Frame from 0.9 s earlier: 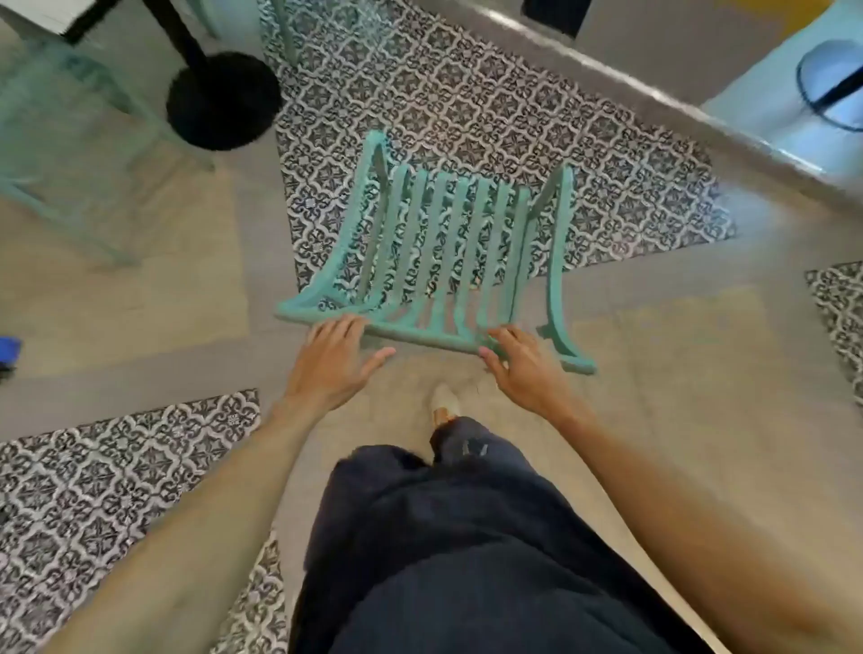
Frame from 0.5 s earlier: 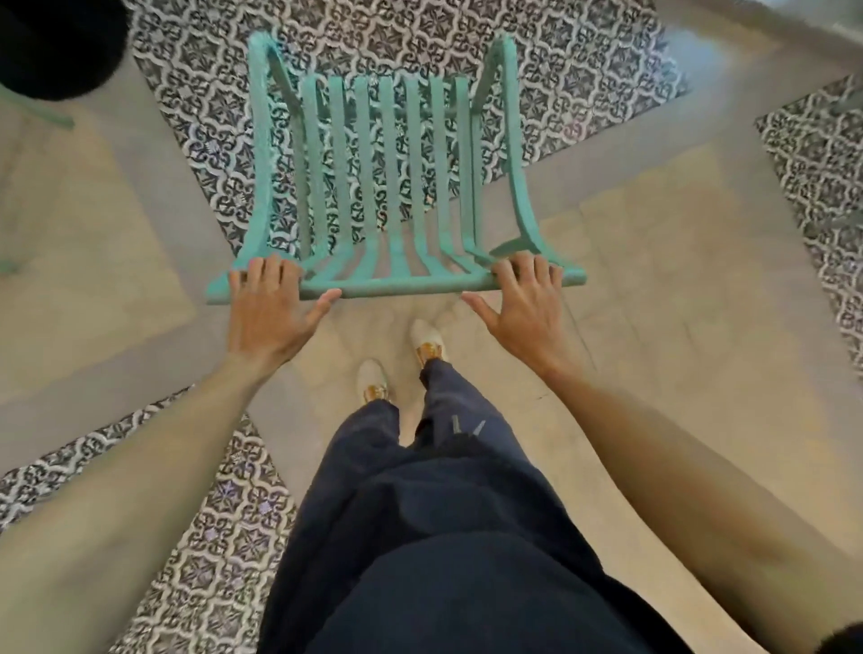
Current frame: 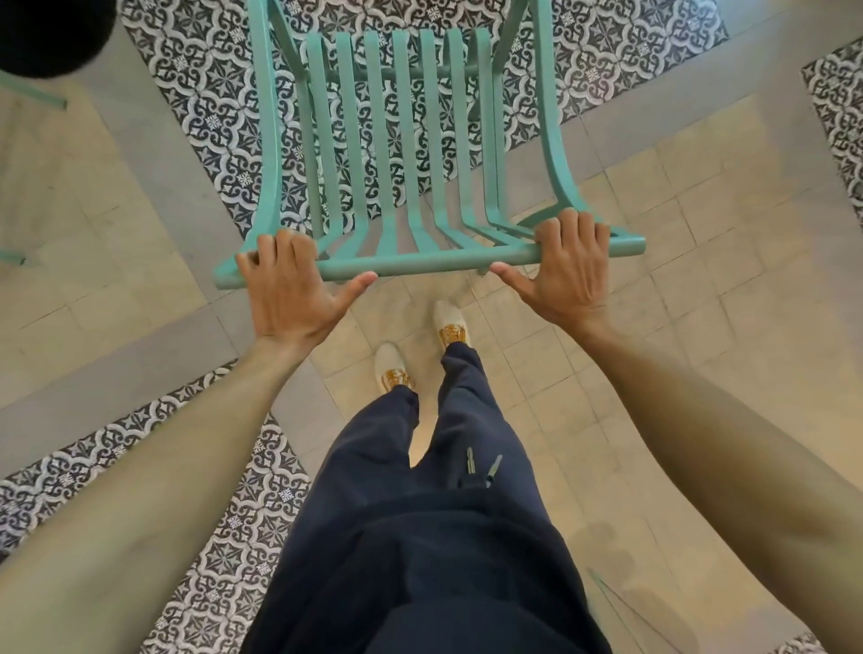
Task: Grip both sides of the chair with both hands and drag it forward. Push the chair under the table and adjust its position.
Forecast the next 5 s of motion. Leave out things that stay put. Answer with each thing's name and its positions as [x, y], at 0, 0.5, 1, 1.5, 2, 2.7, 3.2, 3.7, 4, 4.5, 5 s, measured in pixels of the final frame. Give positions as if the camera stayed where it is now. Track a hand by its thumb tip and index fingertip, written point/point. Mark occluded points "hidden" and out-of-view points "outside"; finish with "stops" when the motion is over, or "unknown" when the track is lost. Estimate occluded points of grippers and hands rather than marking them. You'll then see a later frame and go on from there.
mint green slatted armchair: [409, 164] [449, 151] [510, 68] outside outside outside outside outside outside outside outside
left hand: [367, 267]/[304, 261] [413, 268]/[350, 269] [489, 198]/[425, 217] [482, 57]/[425, 96] outside outside outside outside outside outside outside
right hand: [496, 251]/[550, 242] [533, 242]/[587, 224] [600, 143]/[651, 116] outside outside outside outside outside outside outside outside

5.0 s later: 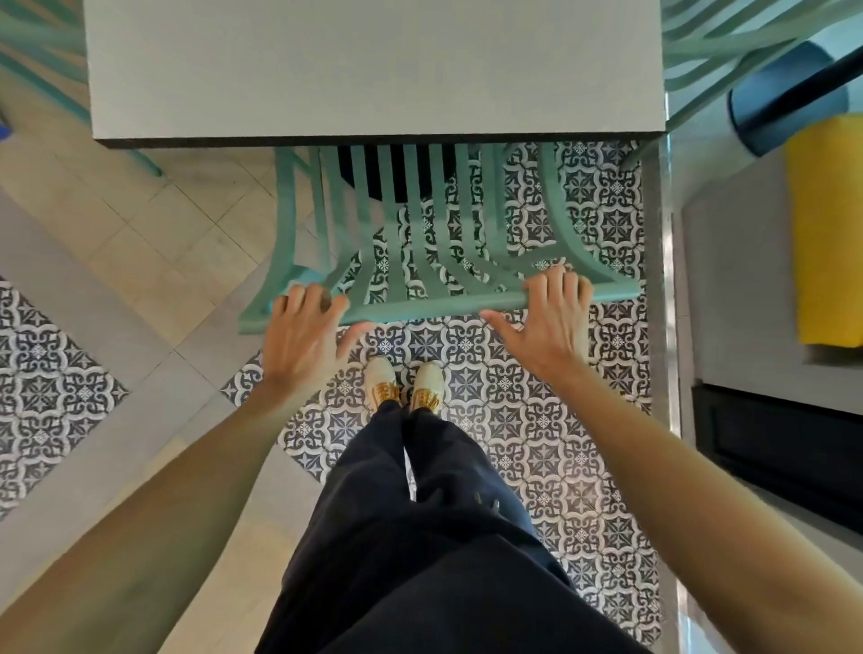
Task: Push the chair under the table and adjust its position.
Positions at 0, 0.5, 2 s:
mint green slatted armchair: [421, 227] [418, 224] [391, 209]
left hand: [368, 317]/[329, 304] [351, 314]/[301, 292] [322, 294]/[263, 281]
right hand: [485, 302]/[534, 301] [523, 297]/[570, 282] [492, 288]/[546, 280]

